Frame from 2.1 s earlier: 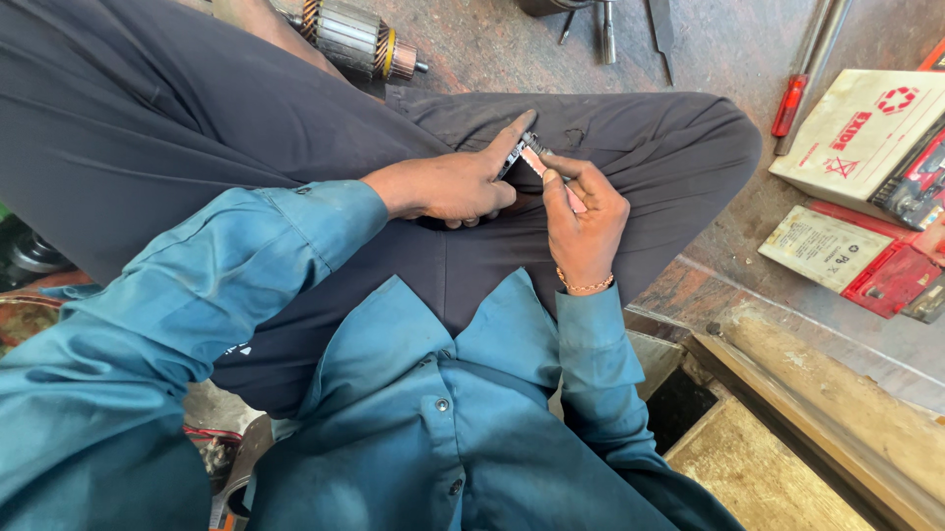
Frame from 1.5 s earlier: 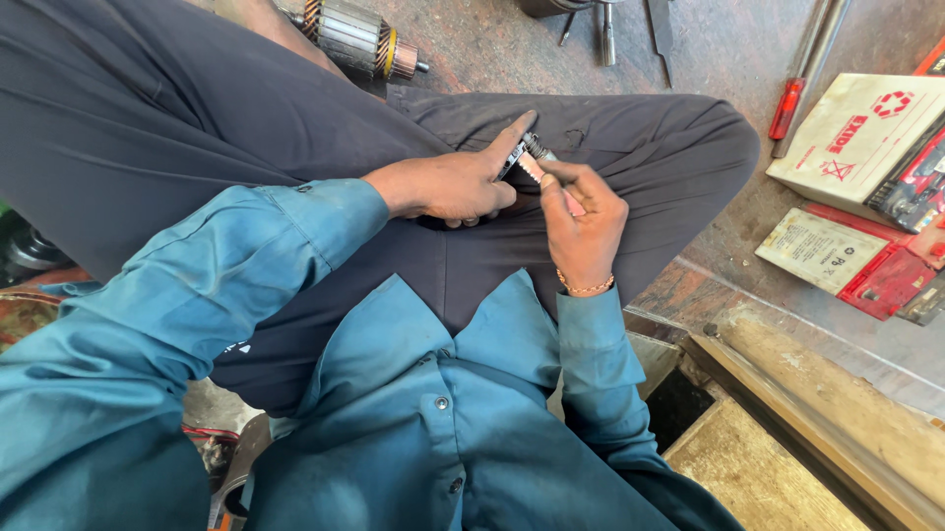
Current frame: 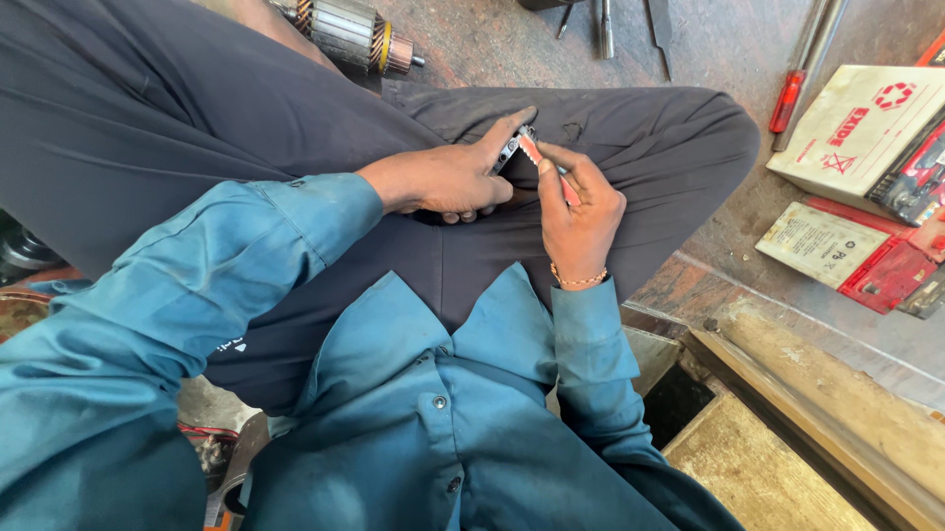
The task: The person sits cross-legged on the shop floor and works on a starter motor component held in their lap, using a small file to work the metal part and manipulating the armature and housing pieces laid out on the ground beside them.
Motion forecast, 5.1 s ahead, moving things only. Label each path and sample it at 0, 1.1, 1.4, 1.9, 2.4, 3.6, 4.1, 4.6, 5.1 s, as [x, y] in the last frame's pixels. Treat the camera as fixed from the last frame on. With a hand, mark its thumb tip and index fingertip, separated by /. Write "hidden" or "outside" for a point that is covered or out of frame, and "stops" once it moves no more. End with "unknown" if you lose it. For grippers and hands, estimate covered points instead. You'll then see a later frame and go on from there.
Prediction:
red hacksaw blade piece: [548, 168] [543, 178] [542, 177] [540, 172] [520, 172] [550, 180] [546, 182] stops
starter fork lever with metal plunger: [512, 145] [511, 145] [513, 144] [511, 144] [481, 138] [512, 148] stops
left hand: [506, 194]/[527, 110] [503, 196]/[526, 108] [503, 196]/[525, 108] [501, 190]/[525, 107] [464, 190]/[495, 113] [478, 189]/[551, 115] [475, 179]/[547, 138] stops
right hand: [548, 164]/[545, 148] [540, 171]/[535, 156] [539, 171]/[535, 157] [541, 171]/[539, 153] [524, 179]/[516, 155] [551, 173]/[551, 165] [540, 170]/[544, 164] stops

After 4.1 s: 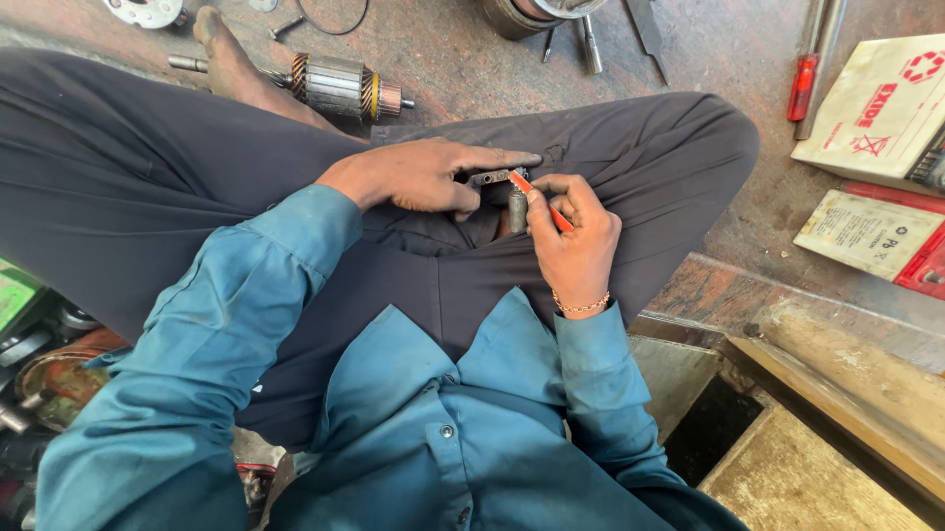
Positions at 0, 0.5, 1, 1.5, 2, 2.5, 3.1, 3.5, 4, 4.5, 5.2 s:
red hacksaw blade piece: [540, 202] [536, 199] [537, 197] [539, 191] [527, 175] stops
starter fork lever with metal plunger: [501, 176] [499, 175] [498, 175] [504, 140] stops
left hand: [470, 207]/[538, 159] [469, 205]/[533, 159] [468, 212]/[534, 159] [494, 187]/[515, 114] [477, 190]/[521, 107] [479, 191]/[522, 111] stops
right hand: [533, 192]/[536, 186] [531, 187]/[534, 183] [530, 186]/[534, 182] [539, 181]/[538, 158] [525, 164]/[519, 146] [528, 165]/[520, 148] [523, 169]/[516, 153] [526, 165]/[520, 146] [518, 172]/[511, 156] stops

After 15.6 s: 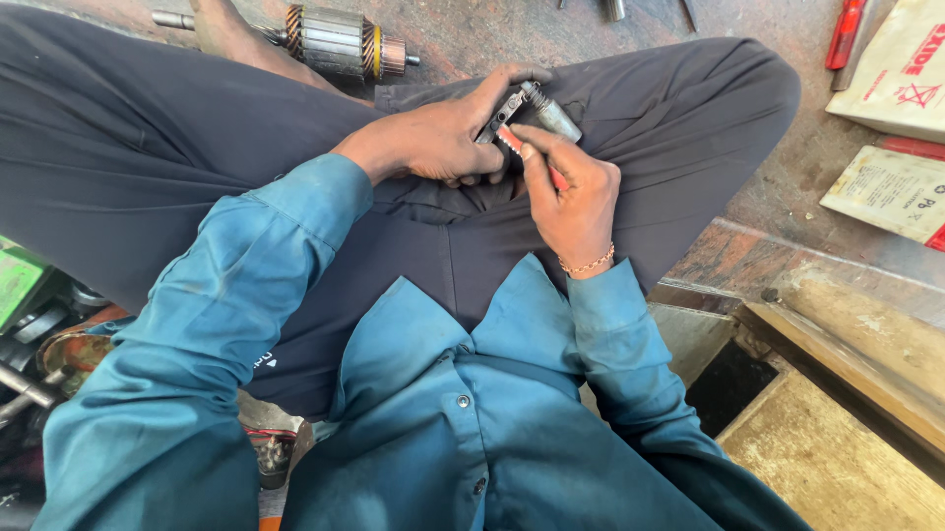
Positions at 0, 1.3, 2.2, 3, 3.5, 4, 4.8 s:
red hacksaw blade piece: [532, 155] [533, 155] [535, 155] [533, 163] [542, 155] [534, 163] [506, 155]
left hand: [497, 166]/[541, 73] [495, 166]/[539, 72] [494, 166]/[540, 71] [496, 196]/[544, 72] [487, 179]/[550, 75] [494, 178]/[546, 80] [495, 178]/[547, 90]
right hand: [531, 139]/[520, 123] [534, 143]/[526, 125] [535, 138]/[527, 120] [532, 151]/[519, 135] [542, 149]/[533, 120] [533, 155]/[523, 130] [515, 154]/[507, 132]

